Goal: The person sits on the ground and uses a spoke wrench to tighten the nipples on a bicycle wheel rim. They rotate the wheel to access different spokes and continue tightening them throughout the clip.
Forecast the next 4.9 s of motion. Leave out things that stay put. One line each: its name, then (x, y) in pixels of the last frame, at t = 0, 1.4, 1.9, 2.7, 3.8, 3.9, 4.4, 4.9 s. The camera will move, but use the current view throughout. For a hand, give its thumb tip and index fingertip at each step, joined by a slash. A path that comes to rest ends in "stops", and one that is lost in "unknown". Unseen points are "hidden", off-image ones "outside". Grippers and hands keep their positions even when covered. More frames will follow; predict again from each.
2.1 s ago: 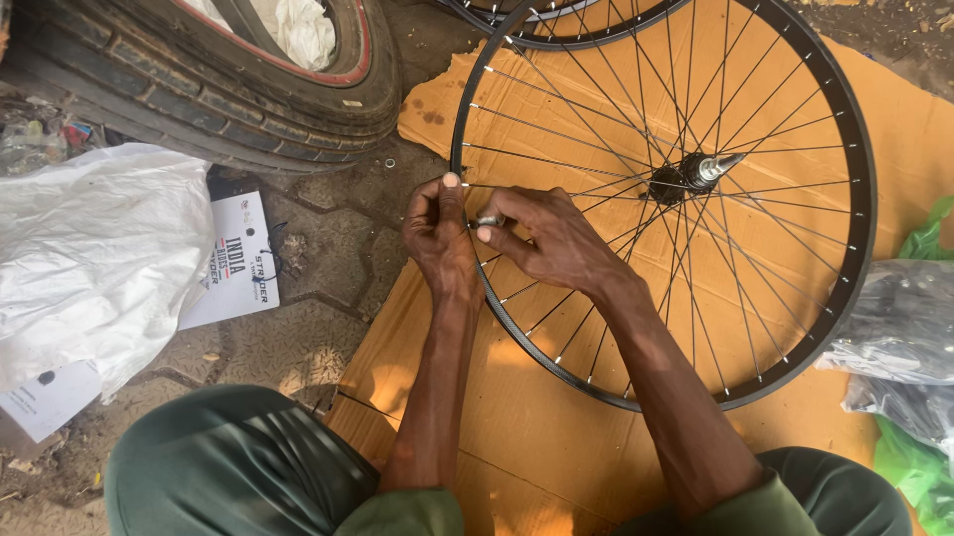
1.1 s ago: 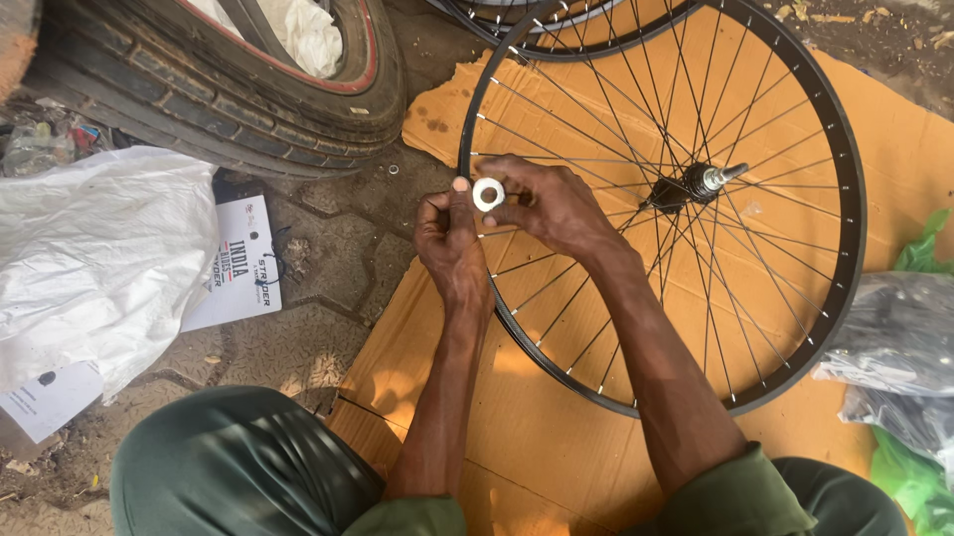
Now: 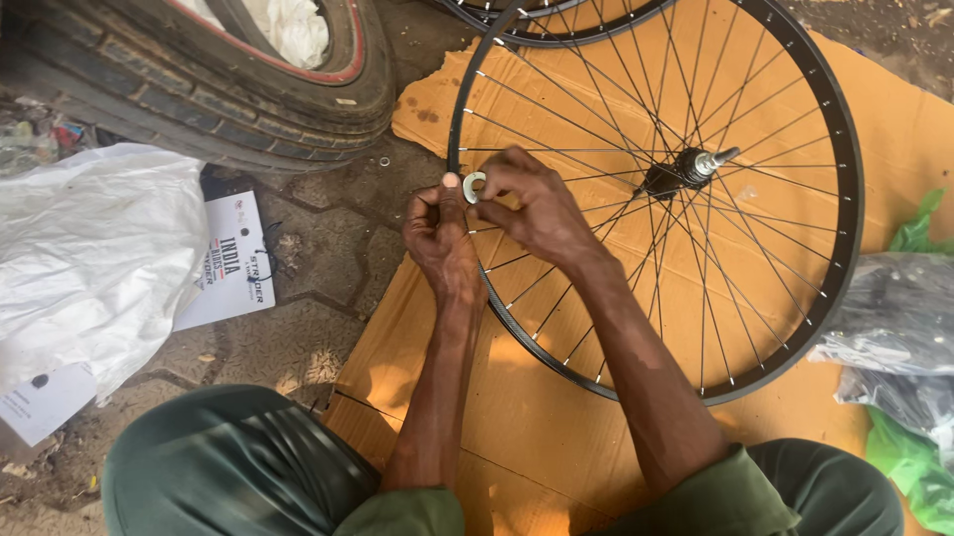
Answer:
round silver spoke wrench: (475, 186) (484, 226) (482, 223) (478, 226) (481, 184) (477, 182) (475, 185) (467, 183)
right hand: (470, 213)/(491, 206) (483, 248)/(477, 208) (494, 239)/(504, 208) (482, 247)/(491, 243) (470, 209)/(487, 198) (476, 202)/(484, 185) (483, 192)/(486, 183) (461, 198)/(483, 199)

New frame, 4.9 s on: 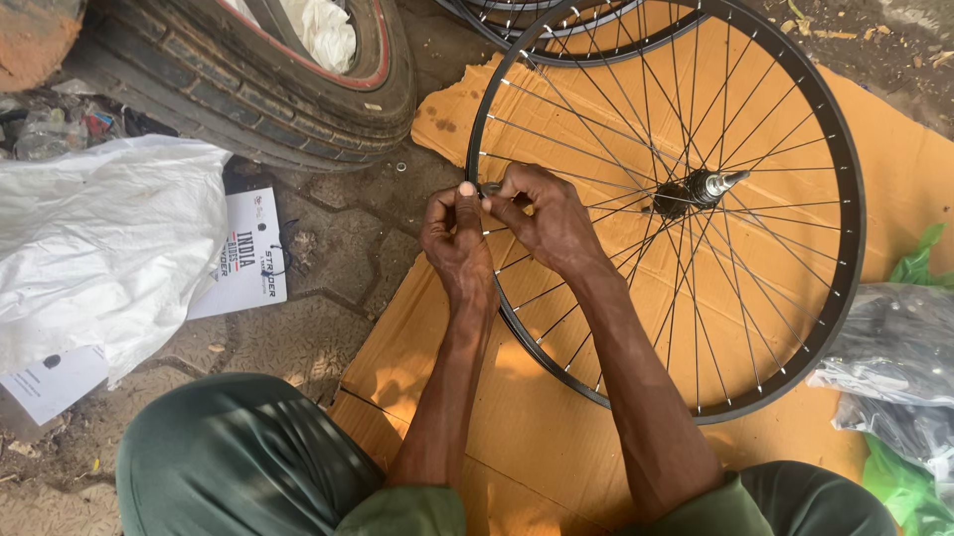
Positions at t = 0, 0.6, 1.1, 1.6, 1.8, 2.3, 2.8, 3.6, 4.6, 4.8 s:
round silver spoke wrench: (492, 191) (514, 217) (495, 218) (513, 217) (500, 222) (500, 216) (505, 222) (522, 218) (513, 181) (517, 176)
left hand: (465, 184)/(480, 201) (465, 176)/(483, 206) (462, 181)/(483, 188) (461, 179)/(482, 188) (464, 179)/(483, 184) (466, 178)/(485, 187) (481, 183)/(488, 182) (475, 183)/(480, 179) (483, 183)/(481, 168) (469, 180)/(479, 182)
right hand: (485, 204)/(507, 207) (513, 229)/(514, 221) (500, 234)/(517, 218) (520, 248)/(513, 210) (510, 250)/(495, 217) (495, 253)/(502, 220) (519, 222)/(518, 210) (512, 238)/(526, 214) (509, 196)/(521, 186) (514, 198)/(521, 169)

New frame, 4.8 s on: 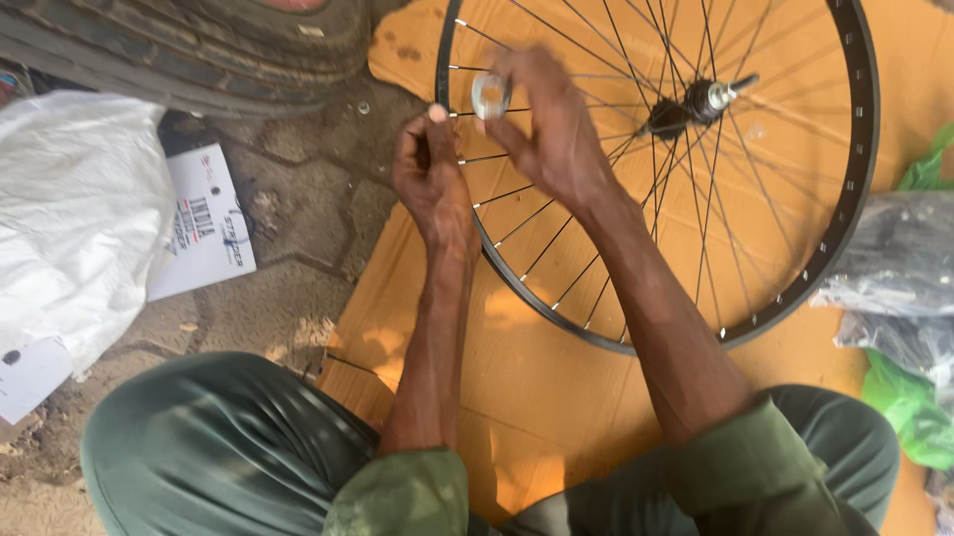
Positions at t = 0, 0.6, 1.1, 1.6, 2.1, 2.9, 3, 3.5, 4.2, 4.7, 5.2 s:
round silver spoke wrench: (490, 94) (473, 104) (470, 113) (469, 108) (461, 101) (474, 147) (478, 144) (476, 150) (487, 61) (471, 106) (466, 110)
right hand: (489, 121)/(494, 85) (465, 130)/(480, 114) (472, 126)/(480, 108) (464, 122)/(489, 97) (461, 121)/(477, 120) (481, 168)/(470, 128) (469, 176)/(463, 133) (476, 183)/(478, 145) (492, 80)/(494, 61) (463, 133)/(443, 79) (469, 127)/(469, 117)

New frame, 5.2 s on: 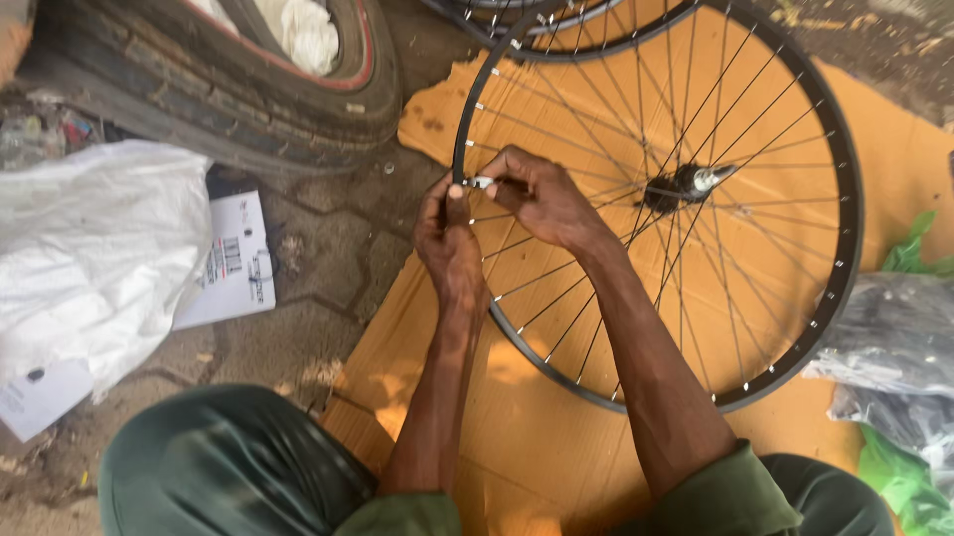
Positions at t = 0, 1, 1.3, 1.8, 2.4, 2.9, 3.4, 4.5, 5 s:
round silver spoke wrench: (481, 182) (513, 205) (488, 212) (484, 212) (483, 215) (494, 172) (488, 177) (509, 145) (492, 171)
right hand: (483, 196)/(484, 188) (505, 229)/(502, 196) (482, 228)/(488, 198) (486, 230)/(504, 227) (480, 206)/(500, 215) (493, 192)/(496, 177) (491, 158)/(499, 182) (501, 167)/(515, 138) (491, 182)/(491, 149)

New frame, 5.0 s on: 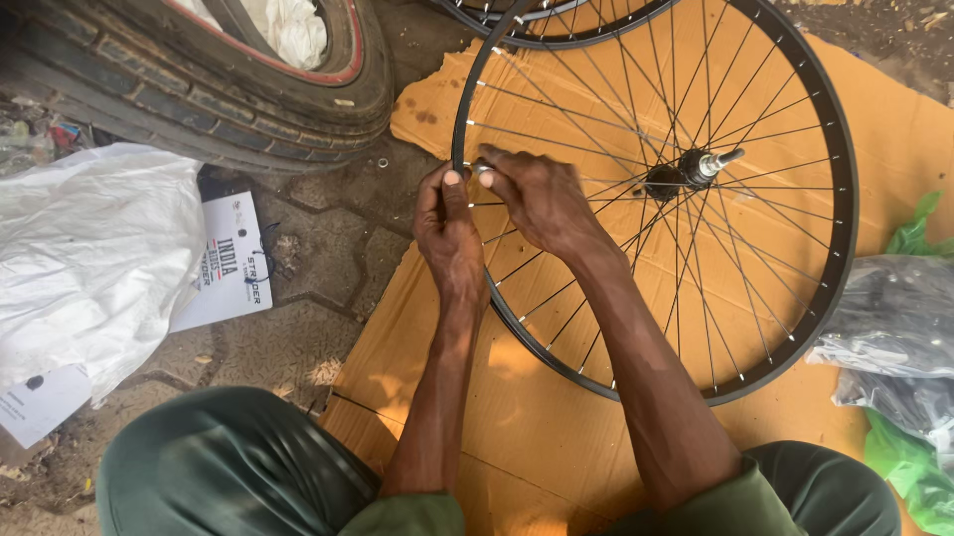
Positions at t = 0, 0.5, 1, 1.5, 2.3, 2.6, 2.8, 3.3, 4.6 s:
left hand: (451, 174)/(466, 165) (448, 178)/(464, 165) (450, 178)/(468, 164) (451, 180)/(467, 168) (449, 173)/(465, 192) (448, 177)/(464, 188) (447, 176)/(467, 189) (445, 178)/(461, 182) (454, 172)/(468, 169)
right hand: (484, 180)/(482, 146) (471, 180)/(485, 165) (481, 189)/(505, 152) (486, 198)/(489, 170) (496, 204)/(483, 178) (475, 199)/(490, 187) (468, 201)/(476, 178) (465, 189)/(489, 162) (490, 180)/(500, 158)

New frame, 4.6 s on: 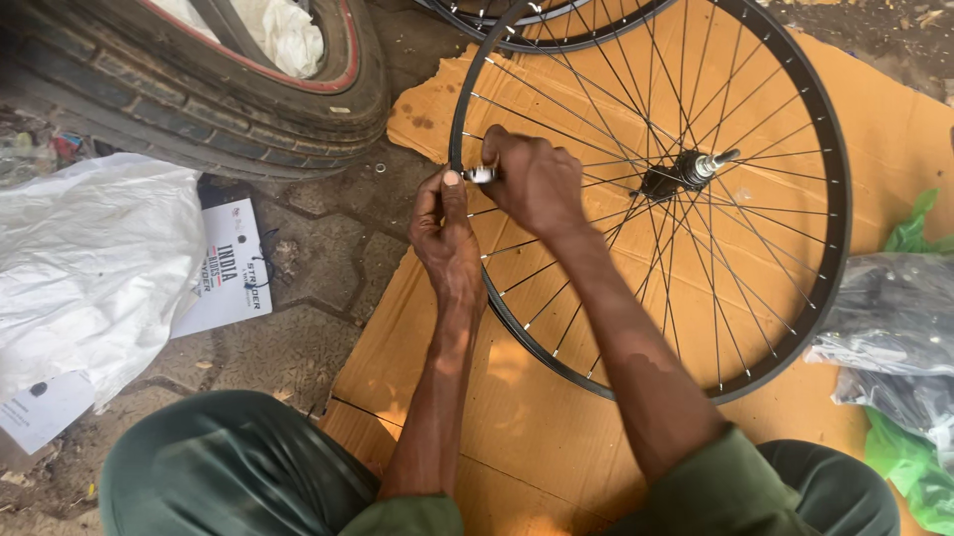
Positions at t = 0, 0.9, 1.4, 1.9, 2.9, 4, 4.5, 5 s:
left hand: (452, 175)/(467, 172) (448, 183)/(458, 169) (448, 182)/(461, 197) (446, 182)/(458, 194) (445, 181)/(458, 172) (452, 185)/(457, 172) (455, 178)/(462, 184) (451, 180)/(462, 181)
right hand: (489, 183)/(498, 161) (492, 185)/(494, 164) (479, 167)/(490, 192) (477, 201)/(478, 186) (474, 197)/(472, 164) (479, 189)/(491, 159) (480, 198)/(487, 145) (470, 183)/(490, 185)

